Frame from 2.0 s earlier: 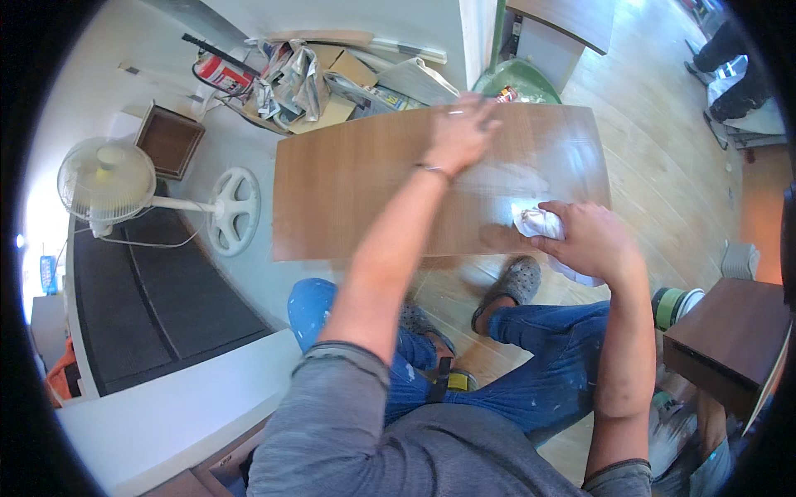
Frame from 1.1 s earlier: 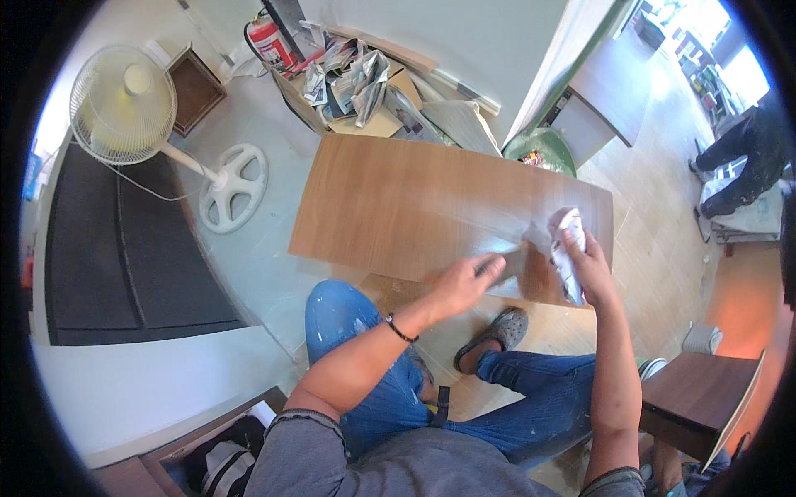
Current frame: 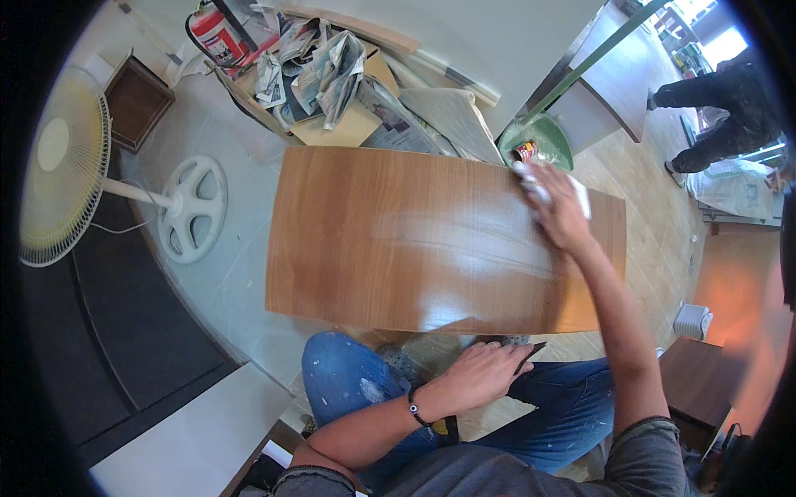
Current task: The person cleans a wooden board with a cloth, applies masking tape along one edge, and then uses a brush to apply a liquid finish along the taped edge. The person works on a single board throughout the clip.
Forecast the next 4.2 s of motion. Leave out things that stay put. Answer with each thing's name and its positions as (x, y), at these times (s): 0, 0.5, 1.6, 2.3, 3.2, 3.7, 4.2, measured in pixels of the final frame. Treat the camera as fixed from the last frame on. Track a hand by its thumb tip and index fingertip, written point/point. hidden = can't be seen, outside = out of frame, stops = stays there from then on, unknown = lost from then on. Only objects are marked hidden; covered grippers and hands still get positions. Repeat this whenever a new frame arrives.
white cloth rag: (553, 190) (401, 154) (590, 323) (533, 365) (533, 367) (532, 367) (562, 400)
dark flat metal scraper: (531, 354) hidden (537, 313) (535, 302) (534, 303) (535, 303) (564, 265)
left hand: (527, 369)/(528, 347) (531, 377)/(528, 362) (536, 315)/(542, 301) (535, 304)/(537, 294) (536, 302)/(538, 292) (537, 303)/(539, 293) (523, 299)/(534, 280)
right hand: (532, 194)/(533, 166) (344, 175)/(345, 143) (615, 297)/(601, 286) (517, 352)/(517, 323) (515, 357)/(518, 324) (515, 353)/(517, 328) (589, 391)/(555, 345)

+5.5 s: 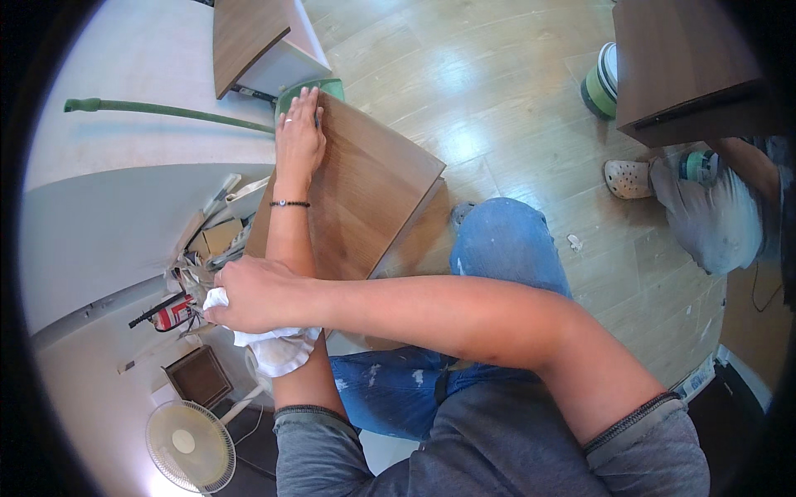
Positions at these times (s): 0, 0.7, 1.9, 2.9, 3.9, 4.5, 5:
white cloth rag: (274, 345) (320, 242) (368, 111) (489, 160) (295, 273) (314, 132) (420, 107)
dark flat metal scraper: hidden (276, 287) (267, 292) (265, 282) (212, 385) (234, 380) (264, 350)
glossy wooden board: (338, 205) (338, 205) (338, 205) (338, 205) (338, 205) (338, 205) (323, 247)
left hand: (316, 114)/(313, 89) (266, 298)/(269, 283) (266, 306)/(262, 284) (264, 294)/(259, 271) (206, 396)/(208, 371) (228, 386)/(235, 370) (255, 353)/(267, 345)
right hand: (218, 315)/(236, 299) (251, 212)/(294, 197) (316, 107)/(346, 93) (440, 172)/(464, 145) (238, 269)/(266, 254) (264, 98)/(272, 120) (381, 81)/(391, 97)

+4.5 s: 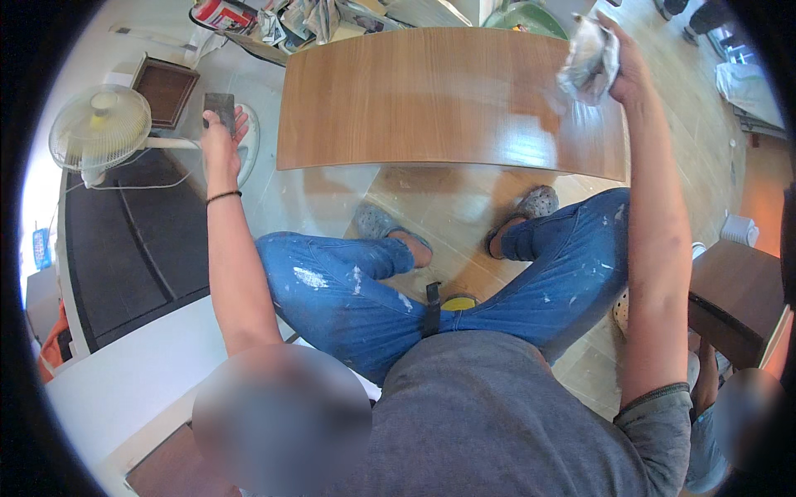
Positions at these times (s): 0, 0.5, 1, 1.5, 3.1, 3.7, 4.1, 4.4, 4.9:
white cloth rag: (587, 62) (621, 133) (618, 130) (638, 146) (316, 170) (490, 134) (536, 151) (544, 149) (551, 154)
dark flat metal scraper: (219, 112) (264, 121) (271, 124) (305, 130) (262, 57) (420, 94) (431, 149) (439, 139) (446, 152)
glossy wooden board: (450, 99) (435, 103) (452, 109) (467, 125) (484, 123) stops
left hand: (209, 110)/(230, 105) (256, 114)/(270, 119) (264, 114)/(281, 118) (299, 114)/(315, 124) (255, 60)/(263, 64) (373, 71)/(418, 82) (481, 78)/(487, 50) (531, 78)/(532, 52) (554, 79)/(555, 53)
right hand: (601, 14)/(580, 22) (624, 96)/(616, 107) (618, 91)/(609, 102) (642, 108)/(632, 117) (307, 128)/(321, 122) (465, 118)/(469, 107) (481, 176)/(466, 155) (488, 174)/(474, 146) (496, 181)/(480, 158)

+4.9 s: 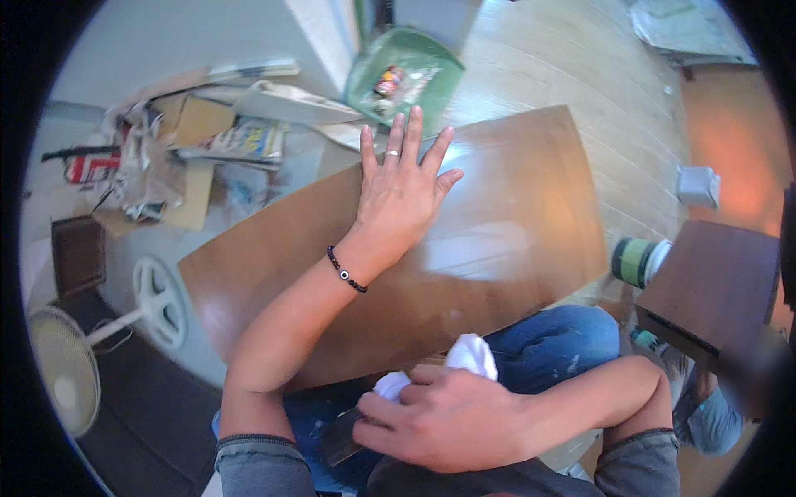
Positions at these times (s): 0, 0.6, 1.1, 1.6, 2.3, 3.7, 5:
white cloth rag: (463, 359) (456, 346) (395, 409) (366, 191) (269, 285) (454, 179) (315, 230)
dark flat metal scraper: (342, 436) (335, 447) (302, 425) (162, 430) (170, 410) (177, 389) outside
left hand: (452, 174)/(445, 129) (175, 329)/(158, 318) (303, 449)/(313, 422) (174, 442)/(167, 415) (186, 433)/(190, 408) (184, 409)/(197, 379) unknown
right hand: (403, 440)/(378, 426) (382, 445)/(370, 433) (327, 430)/(327, 401) (374, 225)/(366, 176) (262, 347)/(234, 326) (417, 181)/(425, 142) (296, 272)/(273, 228)

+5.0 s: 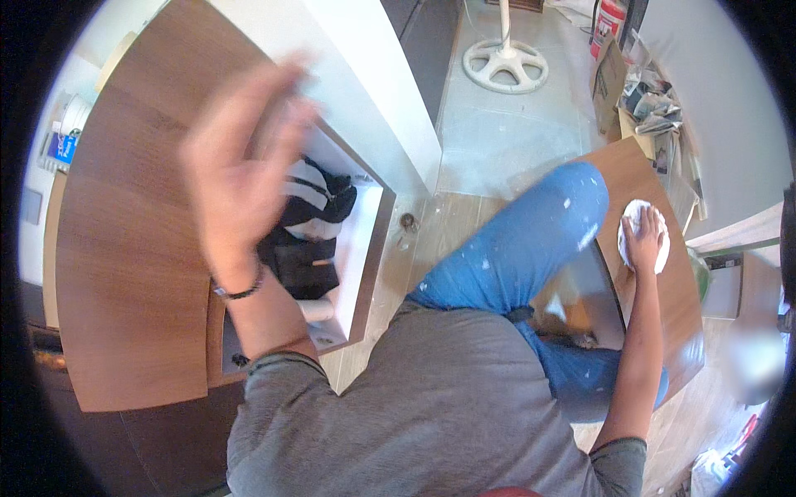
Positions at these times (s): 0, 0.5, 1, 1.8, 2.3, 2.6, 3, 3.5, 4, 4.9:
roll of masking tape: hidden (67, 97) (269, 32) (691, 234) (684, 241) (680, 236) (689, 236) (688, 225) (682, 225) (681, 224)
left hand: (254, 103)/(249, 67) (117, 44)/(100, 53) unknown
right hand: (621, 221)/(641, 208) (629, 227)/(650, 219) (643, 207)/(654, 205) (702, 249)/(698, 239) (684, 259)/(693, 242) (670, 256)/(685, 234) (674, 251)/(696, 237) (685, 244)/(693, 239) (676, 250)/(685, 248) (677, 250)/(686, 249)

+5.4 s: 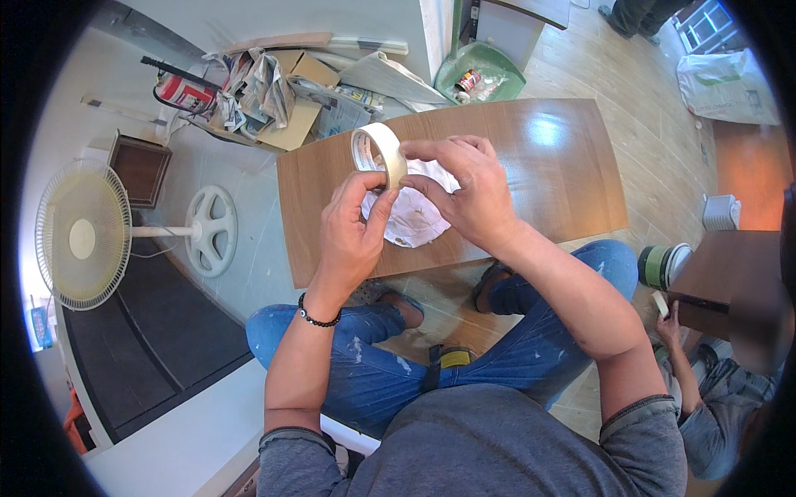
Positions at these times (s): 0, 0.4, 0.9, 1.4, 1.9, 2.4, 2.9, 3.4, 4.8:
roll of masking tape: (378, 157) (375, 155) (376, 155) (375, 163) (381, 165) (378, 159) (376, 164) (376, 170) (376, 183)
right hand: (410, 180)/(415, 163) (412, 180)/(413, 159) (409, 174)/(410, 164) (414, 177)/(417, 169) (415, 180)/(422, 169) (417, 172)/(418, 159) (420, 176)/(420, 167) (418, 175)/(422, 168) (489, 103)/(489, 101)

